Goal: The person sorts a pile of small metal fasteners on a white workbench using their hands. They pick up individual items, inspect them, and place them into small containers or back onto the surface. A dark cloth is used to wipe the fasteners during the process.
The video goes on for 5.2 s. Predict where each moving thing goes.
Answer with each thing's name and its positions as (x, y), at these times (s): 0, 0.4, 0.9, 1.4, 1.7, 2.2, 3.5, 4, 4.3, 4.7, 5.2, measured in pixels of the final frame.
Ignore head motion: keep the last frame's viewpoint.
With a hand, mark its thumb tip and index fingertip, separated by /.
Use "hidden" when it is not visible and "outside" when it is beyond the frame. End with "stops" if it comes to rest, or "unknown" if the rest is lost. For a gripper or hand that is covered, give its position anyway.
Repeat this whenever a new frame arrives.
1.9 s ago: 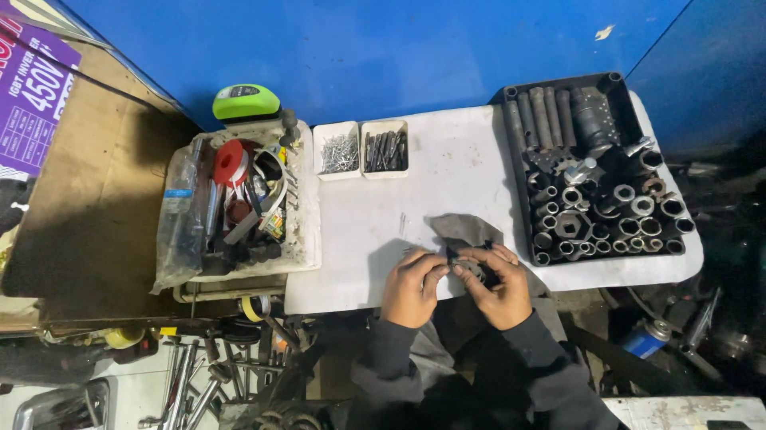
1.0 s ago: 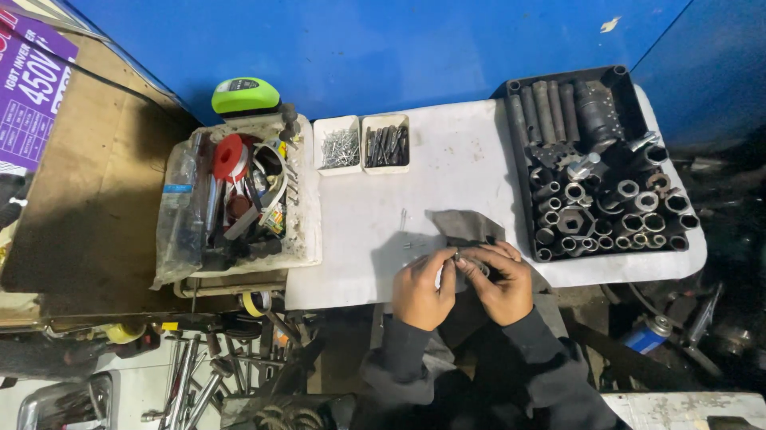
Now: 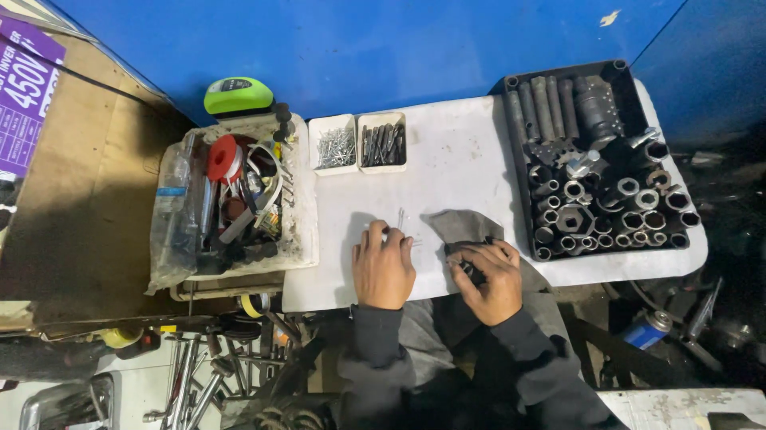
small silver rivet: (401, 217) (399, 217) (441, 252) (456, 259) (455, 259) (457, 261) (453, 265) (450, 258) (457, 253) (464, 250) (459, 259)
left hand: (410, 240)/(402, 244) (401, 227)/(398, 227) (435, 256)/(432, 256) (451, 263)/(449, 262) (448, 262)/(448, 262) (450, 260)/(453, 264) (453, 268)/(454, 264) (436, 257)/(445, 262) (448, 259)/(452, 255) (458, 272)/(471, 255) (463, 266)/(462, 251)
right hand: (449, 265)/(455, 256) (448, 267)/(454, 256) (460, 258)/(465, 248) (464, 257)/(466, 249) (463, 258)/(466, 250) (460, 261)/(463, 252) stops

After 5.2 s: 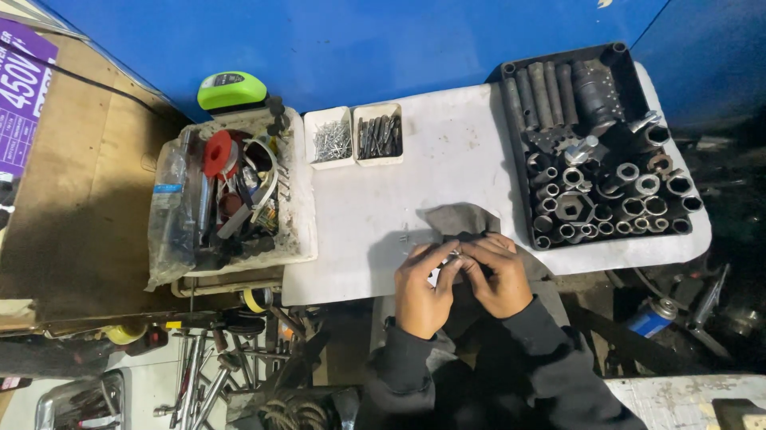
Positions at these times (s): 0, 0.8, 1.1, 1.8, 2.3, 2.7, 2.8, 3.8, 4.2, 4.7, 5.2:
small silver rivet: (456, 252) (447, 257) (404, 236) hidden hidden hidden hidden hidden hidden hidden hidden
small silver rivet: hidden hidden hidden hidden hidden hidden (409, 235) (450, 248) (452, 249) (450, 249) (435, 246)
left hand: (461, 259)/(460, 244) (440, 247)/(443, 251) (395, 236)/(398, 237) (398, 233)/(402, 219) (406, 239)/(404, 237) (411, 240)/(410, 239) (408, 235)/(410, 237) (448, 244)/(450, 247) (449, 248)/(450, 245) (446, 248)/(445, 249) (421, 239)/(422, 246)

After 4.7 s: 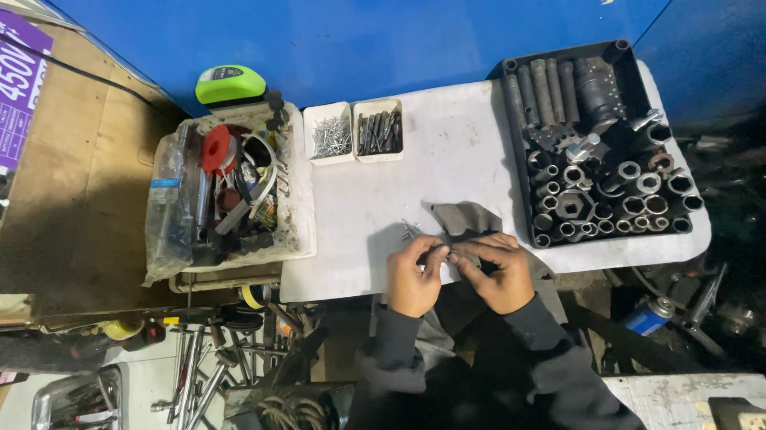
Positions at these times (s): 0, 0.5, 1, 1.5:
left hand: (445, 247)/(444, 247) (420, 237)/(421, 244) (450, 248)/(450, 244) (448, 256)/(453, 244)

